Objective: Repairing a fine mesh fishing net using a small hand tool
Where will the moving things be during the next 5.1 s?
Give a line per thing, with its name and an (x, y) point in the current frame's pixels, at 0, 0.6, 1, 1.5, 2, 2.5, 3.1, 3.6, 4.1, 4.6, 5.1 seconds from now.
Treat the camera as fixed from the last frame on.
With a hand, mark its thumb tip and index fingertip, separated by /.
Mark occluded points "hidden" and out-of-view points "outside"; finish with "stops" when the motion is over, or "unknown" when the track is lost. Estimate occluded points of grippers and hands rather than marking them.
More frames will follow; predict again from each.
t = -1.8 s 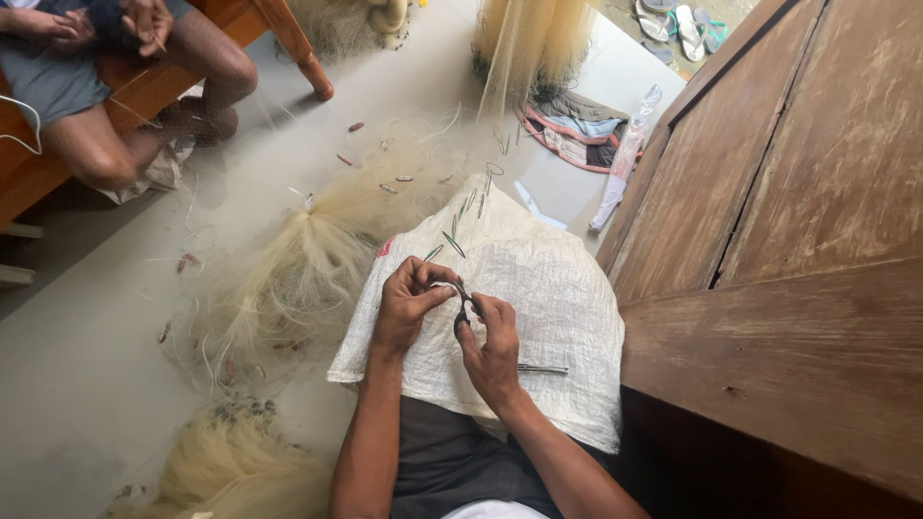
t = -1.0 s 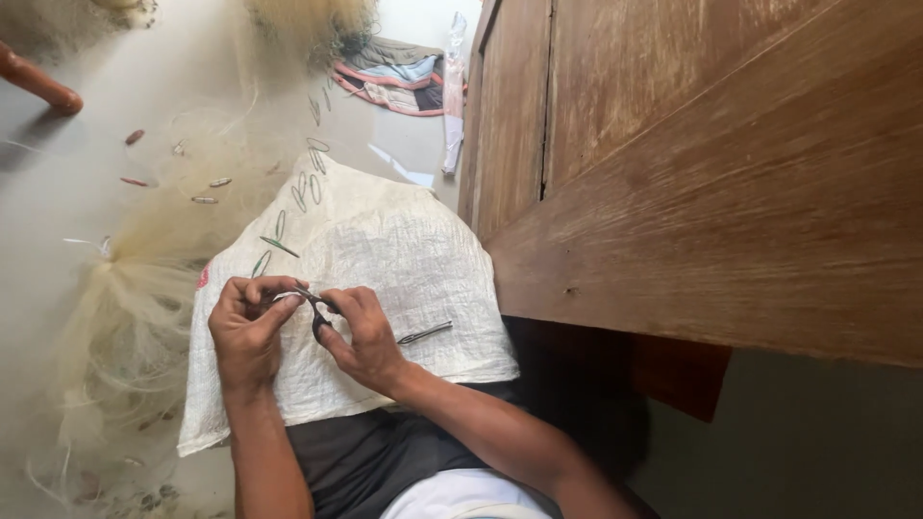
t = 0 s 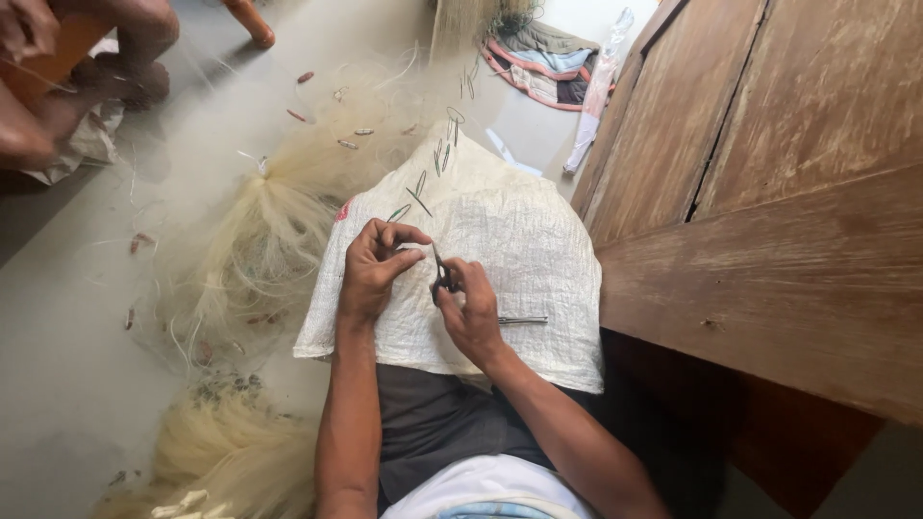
small black-handled scissors: (440, 274) hidden hidden hidden hidden (715, 394) stops
fine mesh fishing net with rings: (417, 198) (376, 191) (394, 187) (406, 198) (409, 210) (404, 213) (389, 213) (382, 213) (375, 212) (381, 212) (381, 206)
left hand: (421, 250)/(385, 245) (371, 234)/(353, 238) (386, 230)/(367, 236) (395, 240)/(374, 242) (398, 258)/(381, 262) (408, 274)/(380, 261) (396, 272)/(368, 263) (380, 274)/(361, 262) (374, 272)/(351, 260) (367, 271)/(355, 256) (380, 264)/(357, 250)
right hand: (434, 284)/(442, 261) (700, 417)/(731, 400) (735, 487)/(745, 470) (432, 222)/(417, 227) (441, 272)/(440, 276) (431, 278)/(430, 282) (421, 272)/(419, 272) (407, 276)/(405, 274) (403, 277)/(400, 276) (397, 276)/(394, 276) (468, 347)/(461, 340)

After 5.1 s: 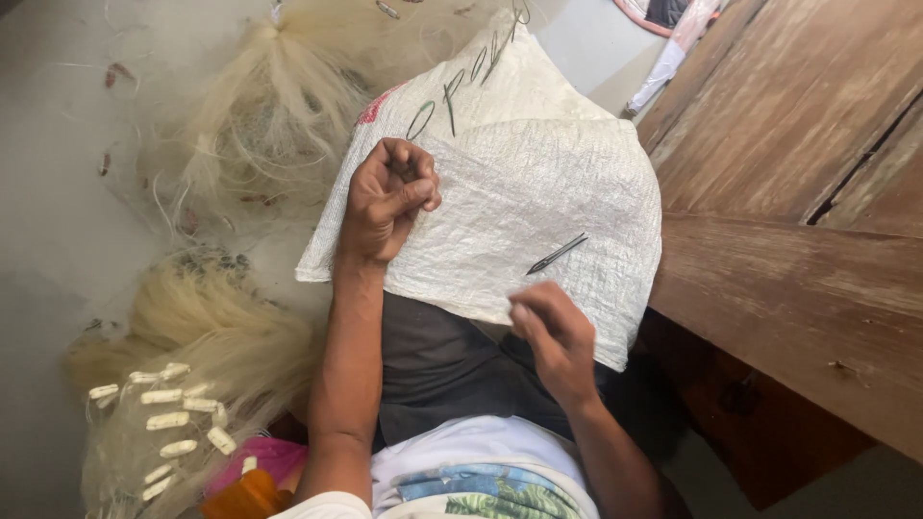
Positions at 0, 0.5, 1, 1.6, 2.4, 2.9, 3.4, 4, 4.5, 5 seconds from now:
dark netting needle: (557, 254) (557, 254) (554, 255) (381, 218) (537, 178) (506, 204) (511, 180) (538, 177) (525, 206) (525, 206)
fine mesh fishing net with rings: (447, 108) (478, 102) (480, 103) (491, 103) (500, 100) (502, 99) (503, 109) stops
left hand: (430, 183)/(405, 158) (439, 182)/(452, 155) (443, 170)/(449, 168) (457, 170)/(464, 165) (458, 173)/(476, 170) (464, 173)/(478, 172) (476, 190)/(480, 179) (476, 182)/(478, 184) (484, 184)/(480, 192) (483, 191)/(481, 188)
right hand: (517, 306)/(509, 296) (602, 280)/(599, 271) (556, 257)/(551, 252) (411, 230)/(389, 208) (543, 161)/(534, 156) (506, 189)/(500, 184) (515, 165)/(510, 161) (549, 165)/(538, 157) (504, 190)/(504, 173) (495, 184)/(493, 189)

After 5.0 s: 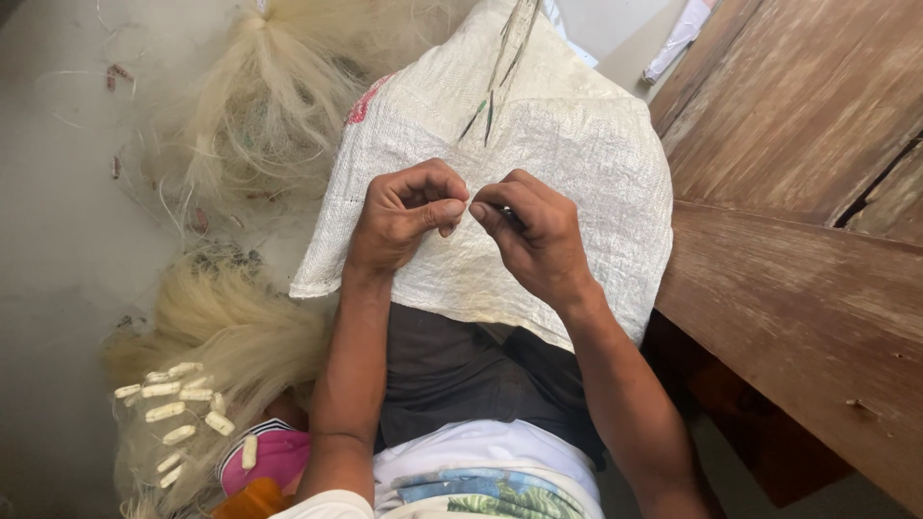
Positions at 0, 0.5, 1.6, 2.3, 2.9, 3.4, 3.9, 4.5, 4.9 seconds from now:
dark netting needle: (512, 218) (497, 217) (623, 257) (636, 313) (636, 319) (629, 287) (470, 204) (462, 203) (417, 223)
fine mesh fishing net with rings: (486, 117) (486, 122) (490, 123) (481, 126) (469, 129) stops
left hand: (464, 204)/(462, 200) (460, 202)/(460, 204) (466, 203)/(462, 206) (457, 203)/(453, 207) (446, 205)/(446, 206) (444, 200)/(443, 205) (443, 207)/(443, 208) (453, 212)/(450, 212) (439, 204)/(446, 204)
right hand: (473, 201)/(471, 207) (470, 208)/(470, 208) (594, 244)/(589, 257) (607, 294)/(604, 310) (606, 300)/(601, 314) (606, 287)/(615, 251) (478, 200)/(458, 193) (467, 199)/(465, 189) (420, 210)/(409, 218)

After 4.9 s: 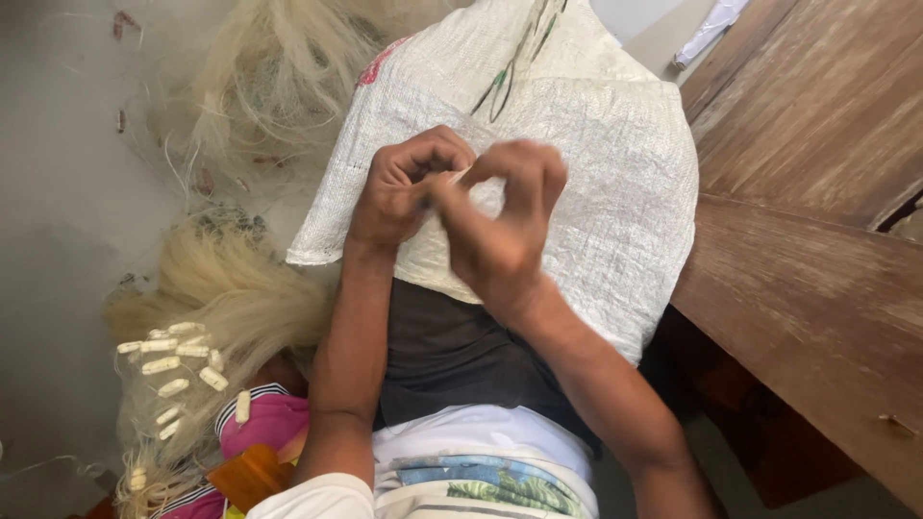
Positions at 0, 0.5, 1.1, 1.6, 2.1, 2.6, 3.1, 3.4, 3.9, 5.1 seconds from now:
dark netting needle: (440, 195) (453, 267) (479, 182) (513, 203) (544, 222) (598, 353) (538, 429) (485, 411) hidden (483, 199)
fine mesh fishing net with rings: (499, 92) (485, 84) (478, 86) (469, 86) (483, 91) (487, 94) (494, 123) (484, 129) (509, 131) (496, 120)
left hand: (461, 177)/(468, 178) (445, 167)/(448, 171) (442, 159)/(445, 163) (441, 160)/(442, 162) (448, 167)/(447, 173) (447, 166)/(445, 175) (464, 202)/(461, 208) (444, 214)/(446, 226) (436, 218)/(463, 226) (452, 200)/(464, 213)
right hand: (444, 180)/(431, 188) (454, 262)/(454, 241) (480, 194)/(488, 152) (505, 190)/(496, 175) (528, 219)/(535, 200) (579, 340)/(575, 330) (536, 410)/(512, 417) (482, 398)/(469, 403) (404, 387)/(392, 376) (516, 197)/(490, 193)

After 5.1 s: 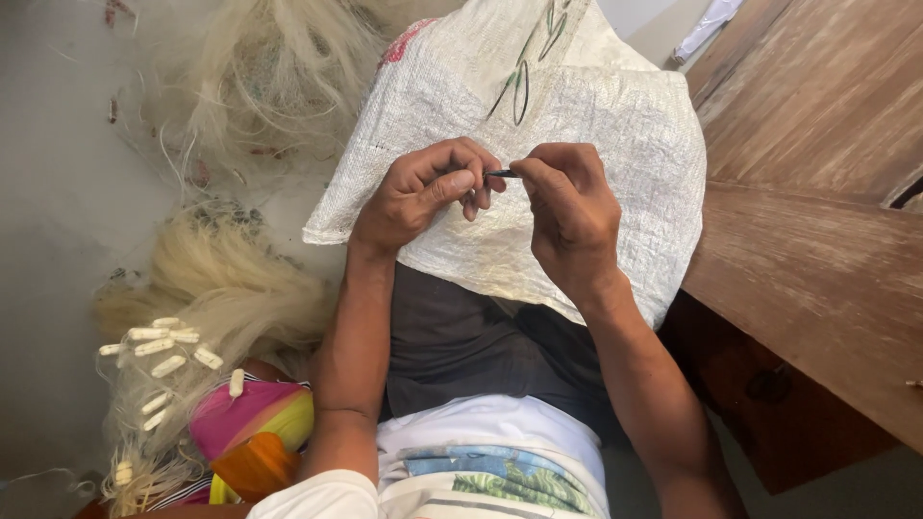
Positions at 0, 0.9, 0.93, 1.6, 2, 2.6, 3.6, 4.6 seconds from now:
dark netting needle: (503, 173) (503, 187) (503, 187) (488, 191) (499, 192) (516, 194) (476, 178) (492, 294)
fine mesh fishing net with rings: (518, 92) (519, 107) (521, 107) (513, 109) (509, 102) (491, 95) (491, 94) (483, 67)
left hand: (472, 175)/(482, 189) (471, 184)/(483, 195) (471, 184)/(483, 195) (472, 186)/(484, 198) (466, 175)/(474, 188) (452, 175)/(460, 181) (449, 171)/(460, 179) (435, 155)/(448, 164)
right hand: (537, 171)/(512, 166) (530, 183)/(512, 178) (529, 183)/(511, 178) (513, 182)/(493, 181) (456, 199)/(446, 186) (518, 191)/(495, 184) (492, 170)/(479, 168) (488, 298)/(488, 279)

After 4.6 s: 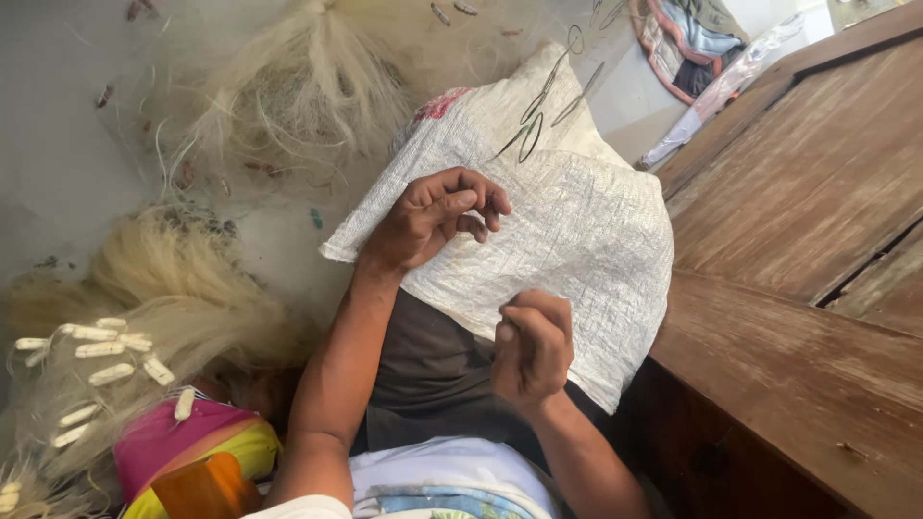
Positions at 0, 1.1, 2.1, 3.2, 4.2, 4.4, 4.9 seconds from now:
dark netting needle: (512, 323) (495, 364) (615, 376) (592, 301) (540, 199) (544, 205) (518, 222)
fine mesh fishing net with rings: (528, 134) (530, 148) (531, 150) (508, 119) (544, 157) (542, 162) (551, 158)
left hand: (472, 196)/(480, 206) (481, 222)/(472, 220) (492, 225)/(474, 215) (461, 186)/(448, 181) (494, 227)/(484, 217) (495, 232)/(486, 219) (494, 227)/(495, 212)
right hand: (509, 325)/(509, 309) (472, 361)/(469, 355) (595, 376)/(581, 367) (587, 313)/(581, 274) (558, 205)/(537, 205) (560, 199)/(538, 207) (502, 217)/(491, 237)

